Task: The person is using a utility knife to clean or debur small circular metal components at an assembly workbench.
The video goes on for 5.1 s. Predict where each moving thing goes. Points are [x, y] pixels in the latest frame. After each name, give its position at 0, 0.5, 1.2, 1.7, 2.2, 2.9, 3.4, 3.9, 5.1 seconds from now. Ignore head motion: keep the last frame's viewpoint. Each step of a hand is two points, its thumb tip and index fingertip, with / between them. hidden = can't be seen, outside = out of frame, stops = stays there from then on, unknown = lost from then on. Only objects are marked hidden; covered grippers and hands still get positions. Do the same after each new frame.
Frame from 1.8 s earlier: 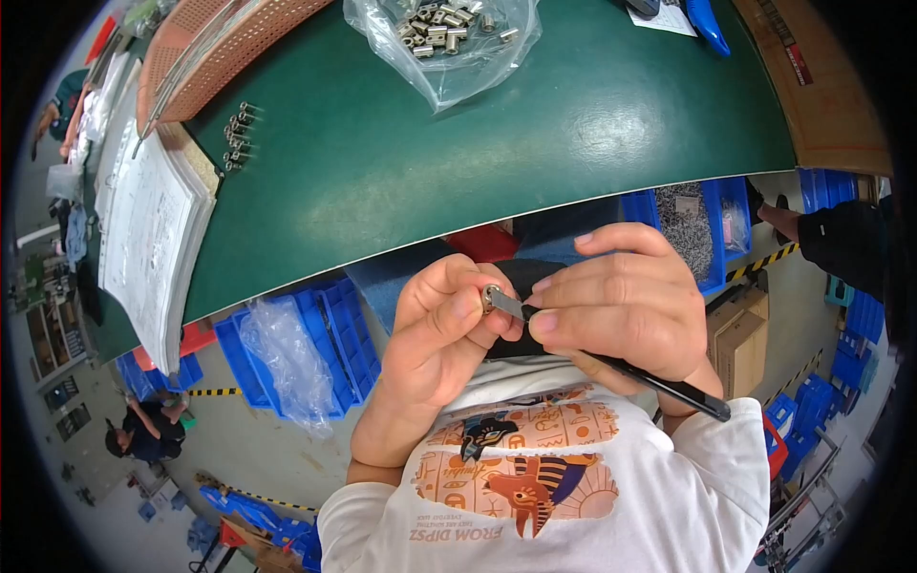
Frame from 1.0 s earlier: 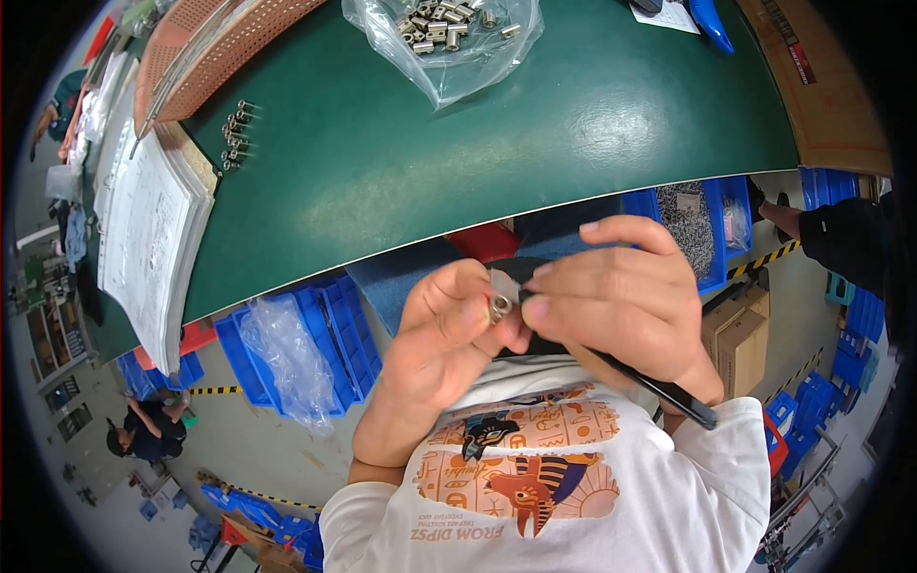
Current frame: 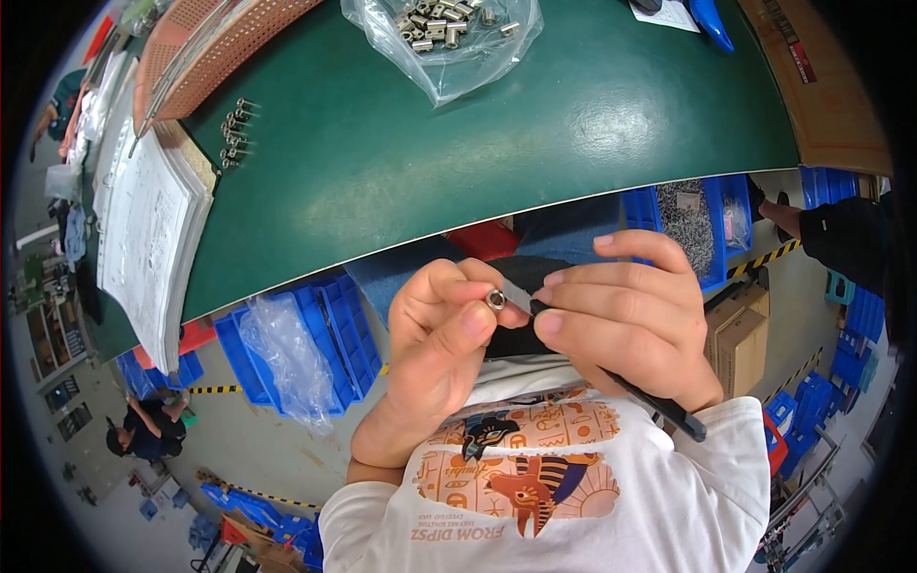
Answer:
right hand: [563, 333]/[554, 316] [555, 330]/[548, 312] [561, 338]/[548, 320] [557, 328]/[552, 312] [557, 335]/[549, 321] [545, 326]/[549, 326] [557, 336]/[548, 323] stops

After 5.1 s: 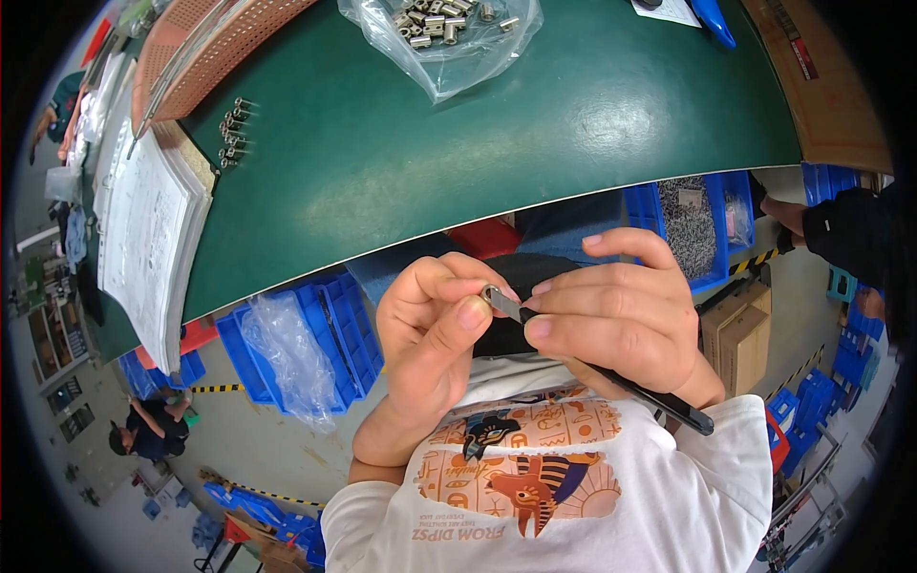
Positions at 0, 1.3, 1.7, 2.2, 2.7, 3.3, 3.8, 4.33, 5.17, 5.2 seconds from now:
black utility knife: [602, 368] [603, 357] [599, 375] [590, 273] [550, 136] [578, 298] [584, 295] [592, 352] [585, 367] [586, 367]
small metal sleeve: [489, 294] [486, 286] [490, 298] hidden hidden [488, 294] [487, 284] [472, 285] [471, 293] [472, 294]
left hand: [475, 311]/[474, 294] [471, 303]/[469, 289] [480, 312]/[480, 301] [508, 295]/[506, 281] [512, 208]/[494, 201] [450, 302]/[466, 283] [481, 307]/[461, 274] [467, 306]/[452, 283] [473, 314]/[452, 302] [473, 312]/[452, 300]
right hand: [559, 335]/[547, 324] [559, 319]/[545, 300] [559, 334]/[547, 318] [516, 255]/[505, 222] [535, 139]/[522, 120] [497, 303]/[480, 277] [503, 288]/[501, 265] [529, 358]/[516, 335] [512, 367]/[507, 335] [516, 376]/[510, 343]

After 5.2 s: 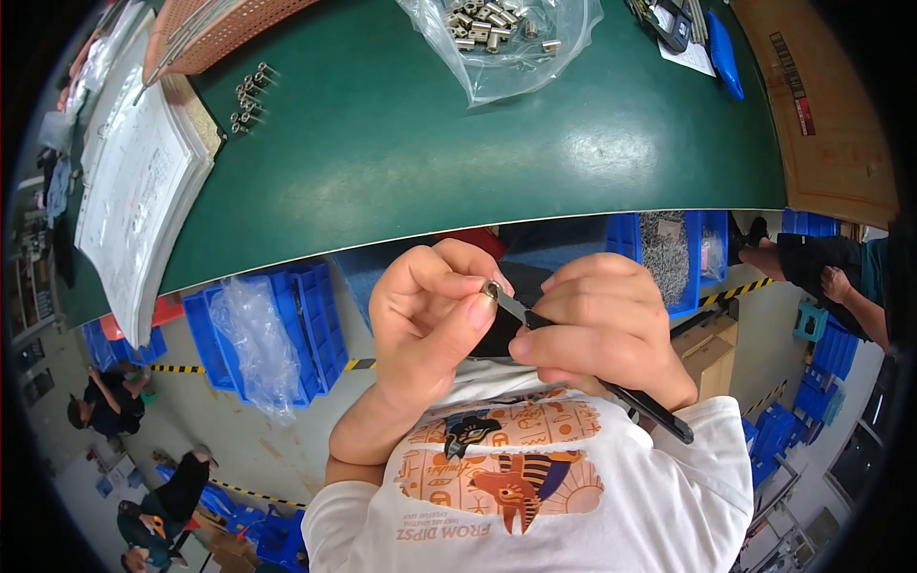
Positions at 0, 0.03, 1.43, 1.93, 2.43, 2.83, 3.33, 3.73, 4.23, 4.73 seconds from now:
black utility knife: [593, 367] [595, 367] [593, 378] [574, 374] [583, 343] [578, 337] [601, 307] [598, 310] [646, 249] [616, 253]
small metal sleeve: [490, 291] [490, 291] [488, 289] [484, 285] [493, 300] [498, 308] [510, 302] [512, 283] [240, 128] [240, 128]
left hand: [488, 311]/[472, 298] [488, 310]/[472, 296] [486, 308]/[467, 294] [485, 307]/[464, 292] [498, 316]/[467, 310] [498, 310]/[473, 316] [495, 305]/[493, 300] [503, 287]/[495, 270] [261, 160]/[252, 156] [449, 67]/[446, 58]
right hand: [522, 365]/[524, 333] [526, 373]/[527, 341] [532, 359]/[529, 341] [515, 349]/[514, 326] [523, 307]/[531, 290] [514, 301]/[524, 286] [518, 292]/[508, 293] [507, 276]/[498, 278] [597, 182]/[588, 180] [572, 199]/[571, 191]

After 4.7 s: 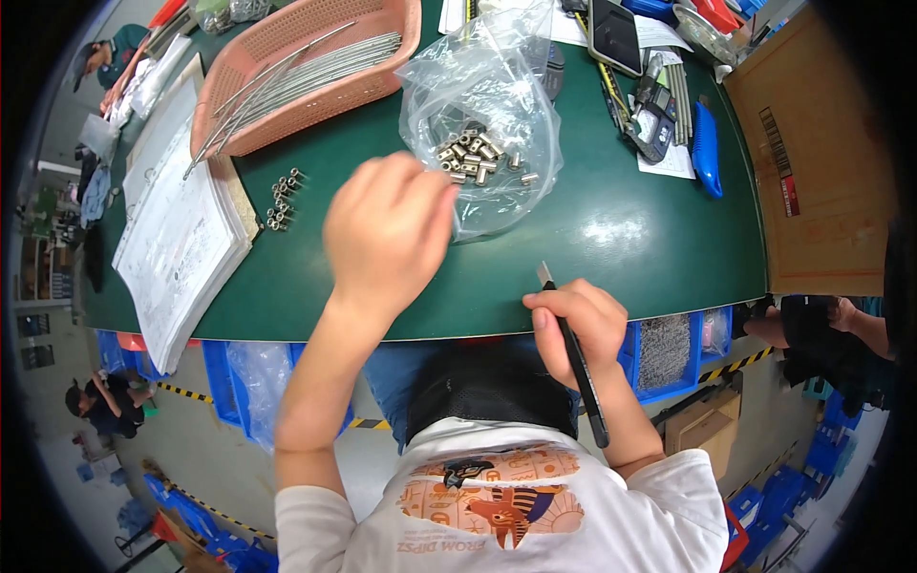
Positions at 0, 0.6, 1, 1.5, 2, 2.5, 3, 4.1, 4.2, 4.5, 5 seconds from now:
black utility knife: [576, 355] [574, 353] [534, 346] [527, 319] [579, 381] [561, 403] [554, 403] [550, 397] [550, 398] [547, 405] [541, 403]
small metal sleeve: hidden hidden hidden hidden [512, 331] [496, 359] [493, 356] [495, 366] [498, 366] [497, 362] [492, 359]
left hand: [442, 192]/[438, 186] [431, 161]/[440, 151] [507, 180]/[507, 173] [466, 179]/[474, 165] [506, 347]/[506, 323] [487, 374]/[484, 358] [483, 364]/[502, 332] [481, 376]/[476, 356] [481, 376]/[478, 358] [483, 377]/[476, 356] [482, 367]/[474, 352]
right hand: [542, 307]/[539, 302] [541, 303]/[539, 302] [512, 300]/[515, 302] [508, 285]/[507, 274] [526, 335]/[528, 322] [508, 363]/[511, 354] [508, 363]/[516, 352] [496, 366]/[509, 350] [496, 367]/[508, 352] [499, 367]/[506, 354] [494, 362]/[499, 353]

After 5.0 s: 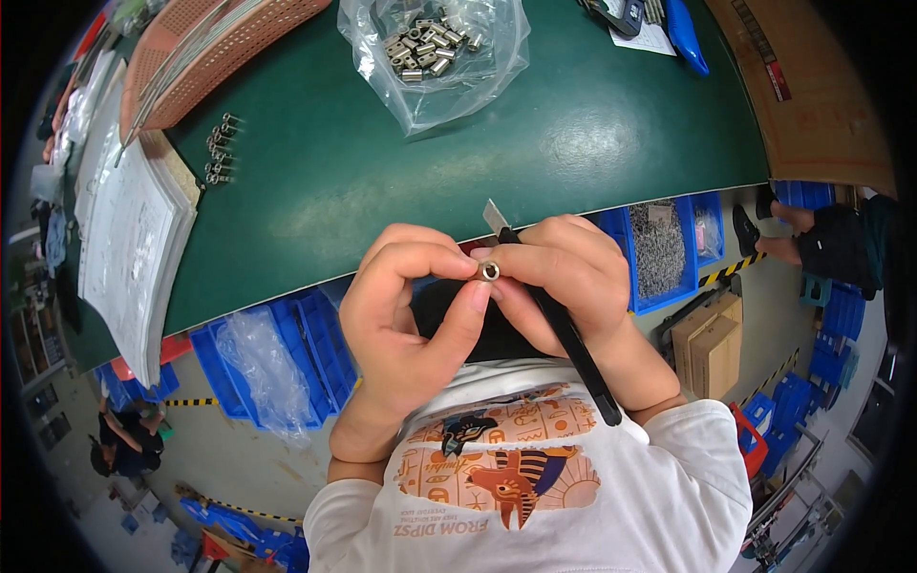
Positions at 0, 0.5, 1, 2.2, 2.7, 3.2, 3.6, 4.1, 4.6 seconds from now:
black utility knife: [557, 315] [560, 316] [554, 316] [563, 321] [548, 306] [557, 274] [559, 262] [493, 243] [490, 241]
small metal sleeve: [489, 271] [494, 288] [482, 277] [483, 288] [474, 263] [217, 191] hidden hidden hidden
left hand: [478, 282]/[465, 264] [483, 288]/[474, 274] [472, 291]/[461, 268] [468, 292]/[485, 264] [482, 281]/[472, 240] [223, 196]/[213, 198] [446, 65]/[438, 60] [438, 38]/[429, 33] [432, 44]/[412, 43]
right hand: [491, 276]/[495, 261] [521, 274]/[505, 261] [502, 266]/[499, 254] [492, 286]/[502, 271] [489, 269]/[494, 250] [510, 228]/[511, 215] [518, 223]/[520, 204] [469, 205]/[478, 194] [472, 201]/[475, 197]

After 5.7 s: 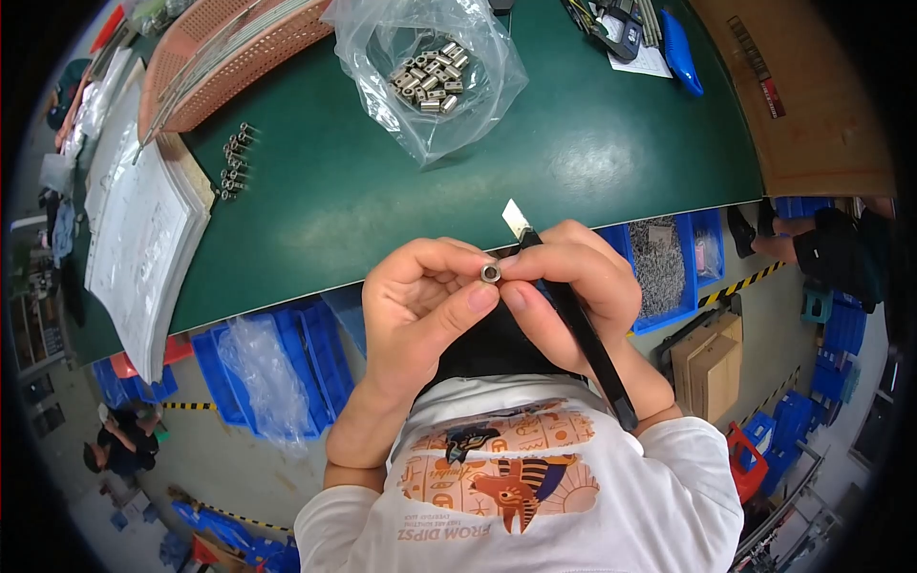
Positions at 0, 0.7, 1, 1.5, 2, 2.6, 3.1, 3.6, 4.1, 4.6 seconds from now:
black utility knife: [576, 317] [570, 318] [572, 318] [572, 315] [572, 318] [572, 327] [571, 326] [591, 358] [588, 361] [580, 365]
small metal sleeve: [490, 274] [489, 283] [491, 278] [491, 280] [492, 292] [495, 291] [487, 296] [478, 298] stops
left hand: [485, 293]/[479, 263] [483, 281]/[477, 256] [482, 282]/[477, 265] [485, 294]/[472, 260] [486, 293]/[477, 289] [477, 292]/[473, 289] [482, 327]/[467, 290] [469, 315]/[462, 293] stops
right hand: [507, 283]/[512, 267] [507, 284]/[515, 269] [510, 283]/[513, 265] [502, 287]/[500, 270] [508, 284]/[507, 268] [495, 310]/[502, 277] [493, 311]/[496, 279] [532, 361]/[524, 341] [534, 358]/[515, 342] [529, 362]/[512, 341]

